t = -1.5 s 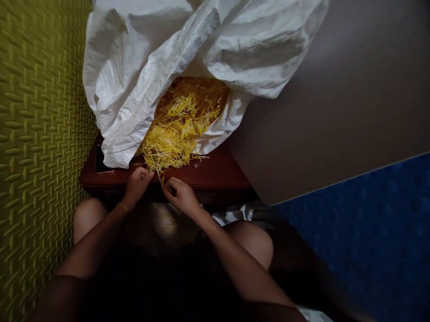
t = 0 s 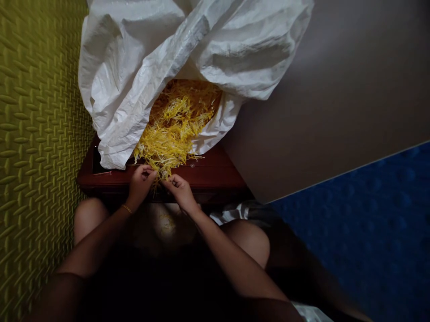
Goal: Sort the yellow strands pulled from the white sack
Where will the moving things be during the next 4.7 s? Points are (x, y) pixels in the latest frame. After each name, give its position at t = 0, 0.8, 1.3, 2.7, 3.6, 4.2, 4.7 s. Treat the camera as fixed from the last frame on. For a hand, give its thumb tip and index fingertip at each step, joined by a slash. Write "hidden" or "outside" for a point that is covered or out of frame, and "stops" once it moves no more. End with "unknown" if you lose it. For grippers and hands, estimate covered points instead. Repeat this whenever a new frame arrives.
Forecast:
tangled bunch of yellow strands: hidden hidden hidden hidden hidden (158, 174) (198, 187)
small tuft of yellow strands: (159, 181) (167, 186) (185, 191) hidden hidden hidden hidden
left hand: (155, 172)/(152, 170) (160, 181)/(161, 176) (150, 162)/(151, 164) (149, 178)/(141, 178) (150, 180)/(147, 181) (150, 176)/(149, 177) (147, 167)/(145, 168)
right hand: (164, 181)/(169, 186) (164, 196)/(166, 199) (186, 192)/(192, 200) (195, 213)/(188, 213) (159, 171)/(158, 168) (162, 185)/(164, 187) (205, 186)/(209, 188)

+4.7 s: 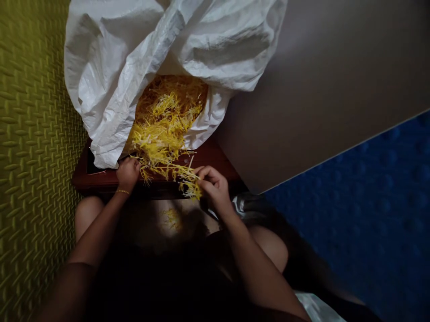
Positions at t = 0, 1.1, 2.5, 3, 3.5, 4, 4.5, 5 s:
tangled bunch of yellow strands: (188, 182) (180, 217) (171, 186) (154, 188) (156, 197) (169, 185) (157, 194) (160, 197)
left hand: (140, 165)/(139, 166) (143, 157)/(142, 155) (156, 185)/(157, 183) (155, 185)/(153, 186) (154, 187)/(155, 187) (153, 181)/(154, 186) (156, 186)/(159, 187) (155, 186)/(155, 187)
right hand: (195, 181)/(199, 182) (181, 208)/(182, 208) (176, 178)/(178, 181) (155, 197)/(152, 194) (158, 185)/(158, 184) (175, 172)/(178, 175) (169, 176)/(168, 174) (164, 186)/(162, 186)

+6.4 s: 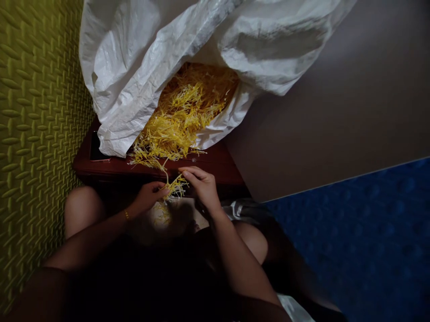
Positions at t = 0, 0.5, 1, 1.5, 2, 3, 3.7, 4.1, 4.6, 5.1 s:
left hand: (171, 190)/(170, 193) (169, 188)/(167, 189) (172, 190)/(169, 191) (170, 188)/(167, 191) (173, 187)/(169, 188) (175, 188)/(170, 192) (173, 185)/(172, 184) (177, 186)/(175, 191) (176, 184)/(175, 190) (171, 183)/(171, 183)
right hand: (182, 173)/(178, 171) (198, 171)/(195, 171) (186, 176)/(183, 177) (212, 186)/(213, 188) (192, 179)/(189, 177) (230, 157)/(226, 161) (188, 177)/(181, 178) (190, 171)/(189, 171) (191, 167)/(191, 168) unknown

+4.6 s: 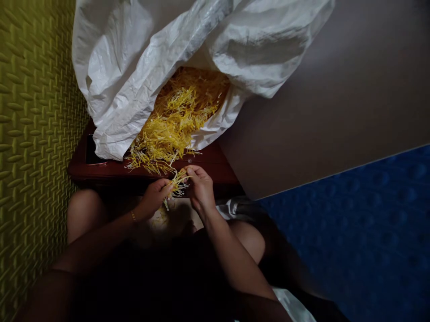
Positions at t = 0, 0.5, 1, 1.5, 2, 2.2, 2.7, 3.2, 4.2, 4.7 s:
tangled bunch of yellow strands: (178, 182) (170, 183) (173, 185) (171, 185) (176, 187) (175, 186) (168, 183) (171, 185) (171, 184) (167, 182)
left hand: (174, 186)/(173, 191) (169, 184)/(169, 185) (173, 187)/(173, 188) (167, 184)/(168, 184) (175, 188)/(172, 190) (175, 186)/(173, 189) (168, 184)/(165, 187) (170, 184)/(168, 189) (171, 184)/(169, 192) (167, 181)/(164, 186)

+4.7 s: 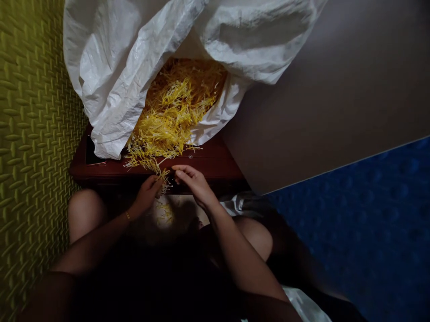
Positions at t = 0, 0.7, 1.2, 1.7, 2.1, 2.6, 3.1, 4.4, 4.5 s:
tangled bunch of yellow strands: (165, 180) (170, 184) (173, 180) (167, 183) (168, 183) (166, 185) (165, 187) stops
left hand: (164, 179)/(162, 185) (170, 185)/(168, 190) (172, 183)/(170, 190) (166, 183)/(164, 189) (169, 181)/(167, 184) (168, 183)/(167, 186) (166, 183)/(165, 187) (168, 183)/(165, 182) (167, 183)/(164, 181)
right hand: (177, 171)/(174, 169) (173, 175)/(172, 178) (177, 168)/(178, 171) (201, 175)/(202, 178) (201, 201)/(198, 201) (172, 179)/(174, 181) (203, 160)/(205, 163) (173, 187)/(171, 182) (175, 184)/(174, 184)

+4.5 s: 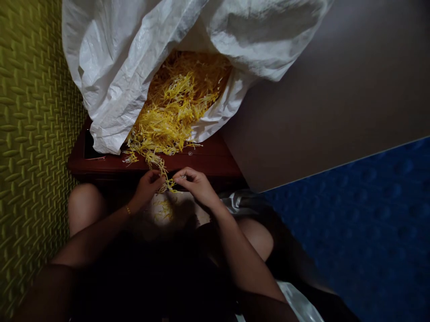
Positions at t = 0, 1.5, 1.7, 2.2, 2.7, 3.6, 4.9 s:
small cluster of yellow strands: hidden hidden hidden hidden hidden (149, 163) (164, 171)
right hand: (175, 179)/(174, 179) (203, 172)/(203, 175) (202, 197)/(196, 195) (168, 177)/(166, 179) (143, 234)/(140, 236) (169, 186)/(168, 189) (164, 181)/(164, 181)

